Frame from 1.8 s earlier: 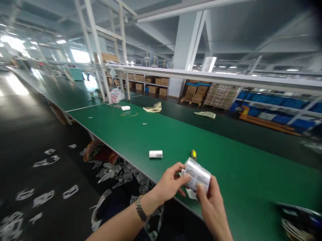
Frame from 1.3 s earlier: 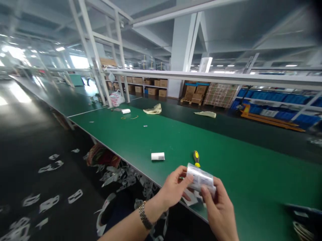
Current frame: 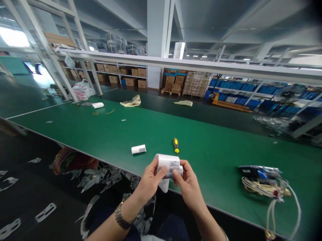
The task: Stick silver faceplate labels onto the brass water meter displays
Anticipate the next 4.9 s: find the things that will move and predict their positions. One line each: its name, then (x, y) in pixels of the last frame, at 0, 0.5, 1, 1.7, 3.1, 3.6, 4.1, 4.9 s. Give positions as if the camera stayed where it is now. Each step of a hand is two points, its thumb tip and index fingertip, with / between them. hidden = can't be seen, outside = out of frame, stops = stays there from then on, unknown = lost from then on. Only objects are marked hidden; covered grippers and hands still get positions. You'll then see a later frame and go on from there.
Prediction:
large roll of silver labels: (169, 165) (163, 170) (155, 195) (141, 175) (207, 32) (197, 41) stops
slim white label roll: (138, 149) (138, 149) (138, 149) (138, 149) hidden hidden (129, 68) (151, 37)
left hand: (169, 166)/(170, 160) (169, 168)/(168, 169) (166, 177)/(162, 187) (135, 165)/(140, 171) unknown
right hand: (173, 170)/(174, 166) (178, 167)/(180, 156) (160, 169)/(167, 177) (147, 184)/(144, 175) (206, 36)/(209, 36) (191, 39)/(197, 32) (136, 71)/(134, 70) (148, 31)/(152, 33)

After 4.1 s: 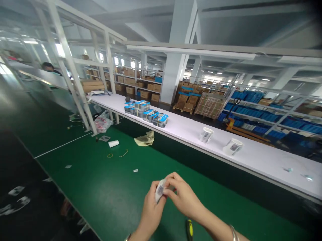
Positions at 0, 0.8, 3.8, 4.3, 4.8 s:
slim white label roll: (160, 191) (184, 125) hidden hidden hidden
folded white label backing strip: (114, 143) (114, 143) (114, 143) (114, 143) (125, 147)
left hand: (167, 193)/(165, 186) outside outside (106, 151)/(104, 153) (123, 143)/(123, 147)
right hand: (167, 190)/(165, 190) (180, 119)/(183, 118) (136, 172)/(136, 172) (135, 183)/(133, 185) (138, 175)/(137, 175)

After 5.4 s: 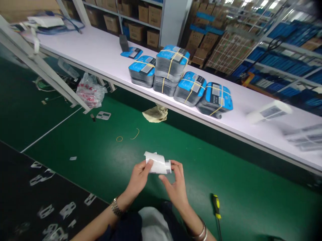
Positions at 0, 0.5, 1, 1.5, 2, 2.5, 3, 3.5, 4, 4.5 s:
folded white label backing strip: (157, 163) (161, 184) (171, 203) (176, 209) (179, 211) (191, 240) (176, 225) (156, 204) stops
short curled piece of label strip: hidden hidden hidden hidden hidden hidden (205, 238) (267, 209) outside outside
right hand: (161, 174)/(167, 166) (169, 213)/(167, 208) outside/(185, 236) outside/(192, 239) (201, 225)/(196, 232) (199, 236)/outside (204, 217)/(201, 222) (274, 200)/(261, 199) outside (169, 214)/(154, 211)

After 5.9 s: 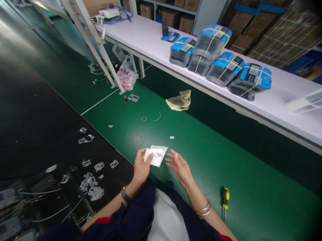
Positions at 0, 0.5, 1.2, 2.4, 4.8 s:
folded white label backing strip: (155, 156) (134, 163) (136, 159) (142, 157) (137, 137)
tiny silver-white sticker: (172, 137) (171, 138) (172, 138) (179, 132) hidden
left hand: (153, 154)/(148, 151) (133, 164)/(131, 163) (136, 160)/(134, 158) (142, 156)/(140, 157) (138, 139)/(138, 138)
right hand: (173, 154)/(168, 152) (169, 138)/(171, 137) (173, 137)/(175, 136) (177, 131)/(179, 133) (211, 187)/(204, 189)

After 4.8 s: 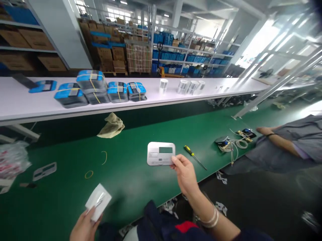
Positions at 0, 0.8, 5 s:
folded white label backing strip: (98, 202) (157, 175) hidden
silver meter faceplate: (161, 154) (223, 143) (258, 137)
left hand: (100, 202)/(100, 202) (149, 182)/(148, 180) unknown
right hand: (171, 158)/(172, 163) (240, 147)/(242, 153) (262, 141)/(263, 142)

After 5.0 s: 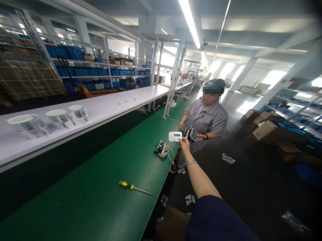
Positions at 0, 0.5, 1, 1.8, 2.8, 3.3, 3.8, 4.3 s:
silver meter faceplate: (175, 137) (182, 147) (162, 154) outside (89, 240) outside outside outside
brass water meter with display housing and cables: hidden (187, 161) (171, 174) outside outside outside outside outside
right hand: (178, 139)/(180, 139) (181, 152)/(182, 142) (163, 161)/(166, 153) outside outside outside outside outside

